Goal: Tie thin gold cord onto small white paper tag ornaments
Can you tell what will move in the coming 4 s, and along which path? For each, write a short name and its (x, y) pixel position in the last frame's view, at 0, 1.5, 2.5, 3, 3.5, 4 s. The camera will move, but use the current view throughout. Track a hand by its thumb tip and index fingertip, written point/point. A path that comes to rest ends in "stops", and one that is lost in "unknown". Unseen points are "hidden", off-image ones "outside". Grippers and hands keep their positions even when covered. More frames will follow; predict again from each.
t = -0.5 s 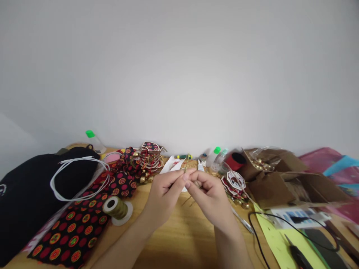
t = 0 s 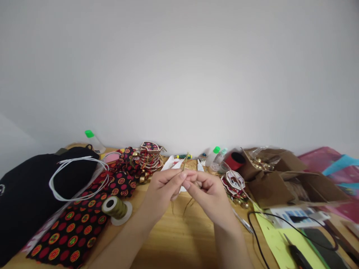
thin gold cord: (183, 172) (189, 174) (180, 165) (173, 163) (185, 171) (186, 174)
left hand: (186, 172)/(197, 175) (190, 173)/(190, 189) (182, 166)/(183, 179) (178, 162)/(179, 171) (185, 176)/(184, 192) (186, 176)/(182, 193)
right hand: (183, 181)/(181, 190) (187, 177)/(183, 184) (188, 179)/(188, 189) (190, 177)/(184, 178) (186, 172)/(178, 169) (186, 169)/(184, 181)

